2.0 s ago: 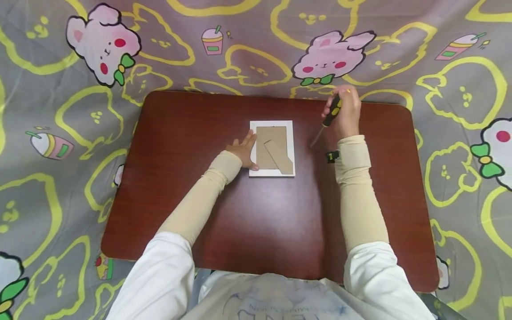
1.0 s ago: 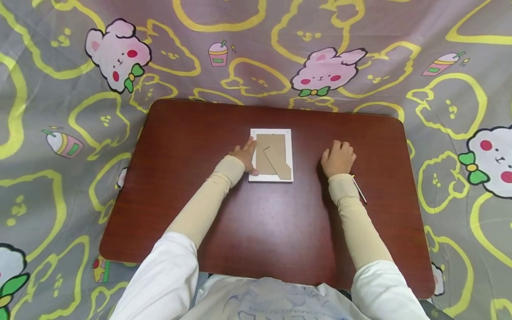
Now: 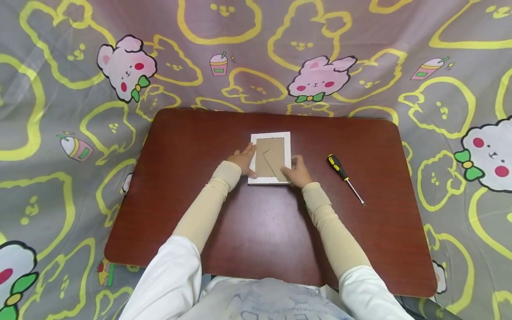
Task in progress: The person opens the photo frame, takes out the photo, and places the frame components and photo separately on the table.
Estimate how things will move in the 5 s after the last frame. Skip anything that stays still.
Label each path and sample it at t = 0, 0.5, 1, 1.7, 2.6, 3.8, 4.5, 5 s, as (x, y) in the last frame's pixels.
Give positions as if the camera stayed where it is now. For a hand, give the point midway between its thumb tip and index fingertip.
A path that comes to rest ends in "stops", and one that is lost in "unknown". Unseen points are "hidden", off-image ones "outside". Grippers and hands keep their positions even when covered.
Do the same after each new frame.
cream photo frame: (270, 158) (272, 151) (273, 146) (269, 141) (282, 145) (280, 162) (281, 170) (283, 174)
brown backing board: (270, 158) (271, 149) (271, 145) (265, 142) hidden hidden hidden hidden
deer photo: hidden hidden hidden hidden (282, 147) (280, 162) (281, 170) (283, 174)
left hand: (256, 160) (286, 165) (283, 160) (270, 152) (272, 149) (260, 168) (262, 176) (265, 178)
right hand: (286, 162) (284, 157) (283, 153) (283, 157) (284, 161) (297, 170) (297, 177) (299, 184)

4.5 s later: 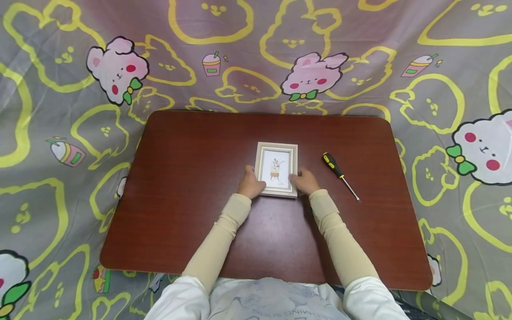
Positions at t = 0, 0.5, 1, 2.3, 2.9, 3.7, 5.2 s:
cream photo frame: (276, 170) (278, 173) (278, 171) (242, 133) stops
deer photo: (276, 170) (278, 174) (278, 173) (277, 177) (277, 177) (277, 177) (256, 185)
clear glass pane: hidden hidden hidden hidden hidden (278, 176) (256, 185)
left hand: (257, 176) (260, 178) (260, 176) (223, 139) (223, 138) (260, 176) (239, 191)
right hand: (292, 176) (294, 183) (295, 175) (258, 137) (258, 134) (299, 174) (269, 195)

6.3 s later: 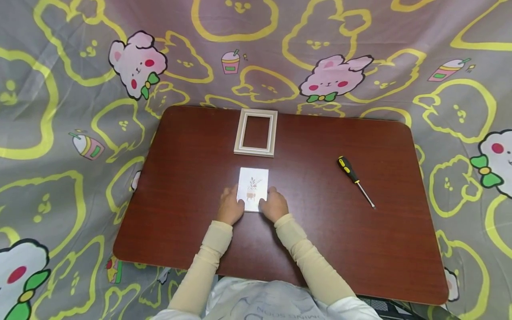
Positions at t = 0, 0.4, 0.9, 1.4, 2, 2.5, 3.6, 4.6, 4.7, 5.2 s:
brown backing board: hidden hidden (244, 184) (245, 182) (247, 181) (258, 192) stops
deer photo: (253, 188) (254, 188) (257, 188) (259, 190) (264, 189) (278, 181) (305, 145) (303, 140) stops
clear glass pane: (253, 188) (254, 188) (257, 188) (259, 189) (264, 189) (279, 179) (306, 143) (303, 139) stops
left hand: (239, 192) (241, 192) (250, 197) (252, 197) (251, 192) (264, 180) (291, 145) (291, 139) stops
right hand: (265, 196) (267, 194) (271, 193) (271, 196) (273, 193) (288, 187) (317, 148) (314, 142) stops

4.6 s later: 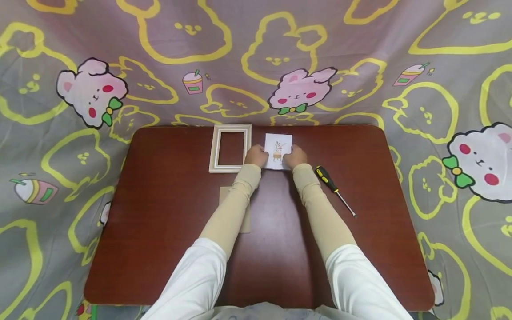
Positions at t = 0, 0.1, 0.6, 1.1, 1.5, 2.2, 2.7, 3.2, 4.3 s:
clear glass pane: (278, 150) (277, 150) (278, 150) (280, 149) (282, 147) (278, 151) (278, 161) (279, 181) (278, 202)
left hand: (265, 151) (265, 152) (266, 152) (267, 149) (271, 153) (268, 159) (266, 172) (267, 193) (267, 212)
right hand: (289, 152) (288, 152) (288, 152) (289, 150) (294, 153) (290, 160) (290, 173) (291, 193) (288, 213)

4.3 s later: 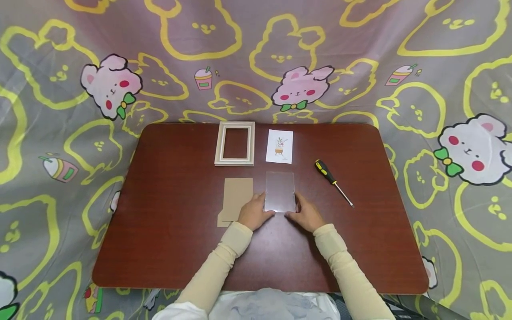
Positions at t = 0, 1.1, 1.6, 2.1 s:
left hand: (270, 202) (249, 198) (243, 200) (244, 200)
right hand: (289, 203) (287, 201) (283, 204) (278, 161)

